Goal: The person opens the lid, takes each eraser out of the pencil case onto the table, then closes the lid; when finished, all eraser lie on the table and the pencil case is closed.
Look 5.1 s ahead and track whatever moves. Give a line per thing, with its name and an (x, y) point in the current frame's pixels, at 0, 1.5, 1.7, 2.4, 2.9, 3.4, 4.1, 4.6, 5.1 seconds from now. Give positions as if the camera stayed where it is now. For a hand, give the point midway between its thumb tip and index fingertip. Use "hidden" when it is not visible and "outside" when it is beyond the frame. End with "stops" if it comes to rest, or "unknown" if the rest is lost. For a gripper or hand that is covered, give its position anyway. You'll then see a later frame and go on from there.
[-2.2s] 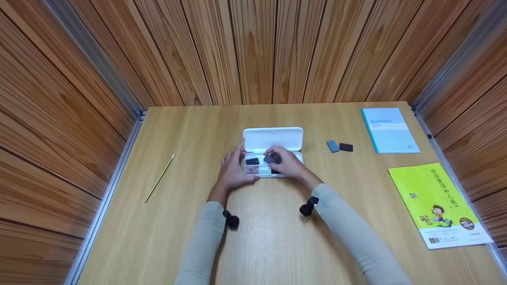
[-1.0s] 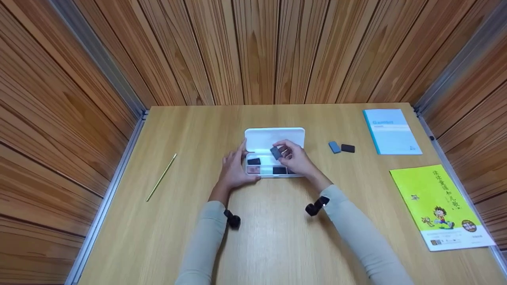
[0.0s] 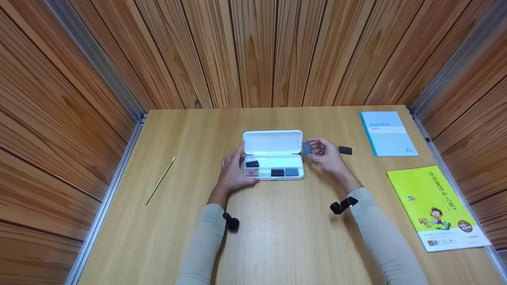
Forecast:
right hand: (312, 148) (313, 149) (312, 149) (313, 148) (308, 150) (289, 155) (263, 160) (255, 162) (254, 163)

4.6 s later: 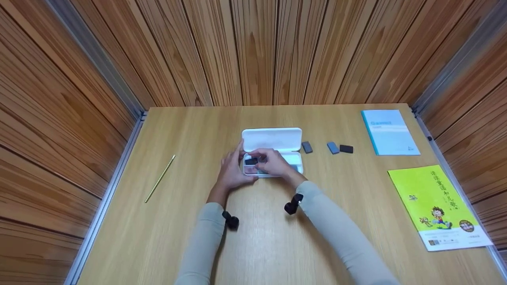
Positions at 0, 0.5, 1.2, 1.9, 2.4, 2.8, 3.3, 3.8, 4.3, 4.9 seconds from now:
black eraser: (251, 162) (251, 162) (252, 161) (255, 158) (262, 154) (271, 152) (290, 148) (308, 143) (317, 146) (317, 147)
right hand: (255, 160) (254, 161) (252, 164) (259, 159) (266, 156) (274, 152) (293, 148) (313, 142) (322, 145) (321, 147)

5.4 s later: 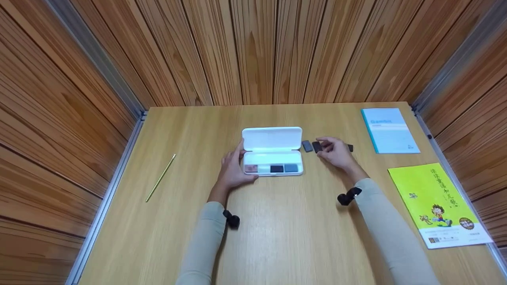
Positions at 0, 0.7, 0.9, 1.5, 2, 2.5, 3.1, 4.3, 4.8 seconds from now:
right hand: (322, 147) (315, 153) (310, 157) (302, 165) (301, 168) (300, 168) (299, 167) (293, 166) (299, 161)

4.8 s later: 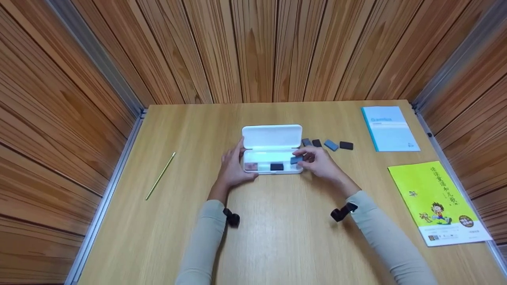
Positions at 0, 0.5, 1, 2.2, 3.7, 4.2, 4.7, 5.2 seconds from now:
blue eraser: (296, 160) (310, 157) (328, 155) (335, 160) stops
right hand: (299, 160) (313, 156) (332, 154) (337, 157) (283, 168) (281, 170) (275, 171) (276, 172)

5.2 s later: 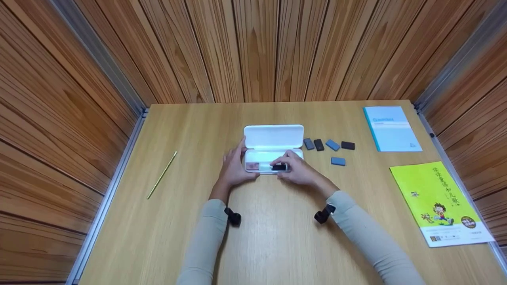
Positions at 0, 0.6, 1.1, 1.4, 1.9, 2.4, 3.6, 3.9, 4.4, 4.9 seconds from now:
black eraser: (279, 167) (279, 162) (284, 159) (294, 155) (311, 153) (318, 158) stops
right hand: (278, 171) (282, 162) (289, 159) (299, 155) (317, 154) (324, 158) (311, 160) (299, 163) (282, 165) (269, 168)

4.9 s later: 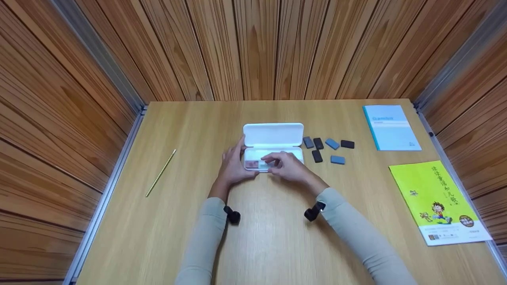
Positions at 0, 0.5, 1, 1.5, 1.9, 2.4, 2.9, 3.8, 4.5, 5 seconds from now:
pale green eraser: (264, 165) (264, 165) (265, 167) (264, 166) (267, 162) (282, 157) (305, 153) (348, 154) (352, 156) (352, 154)
right hand: (268, 166) (264, 169) (264, 172) (268, 167) (269, 163) (285, 157) (309, 151) (353, 152) (357, 154) (357, 153)

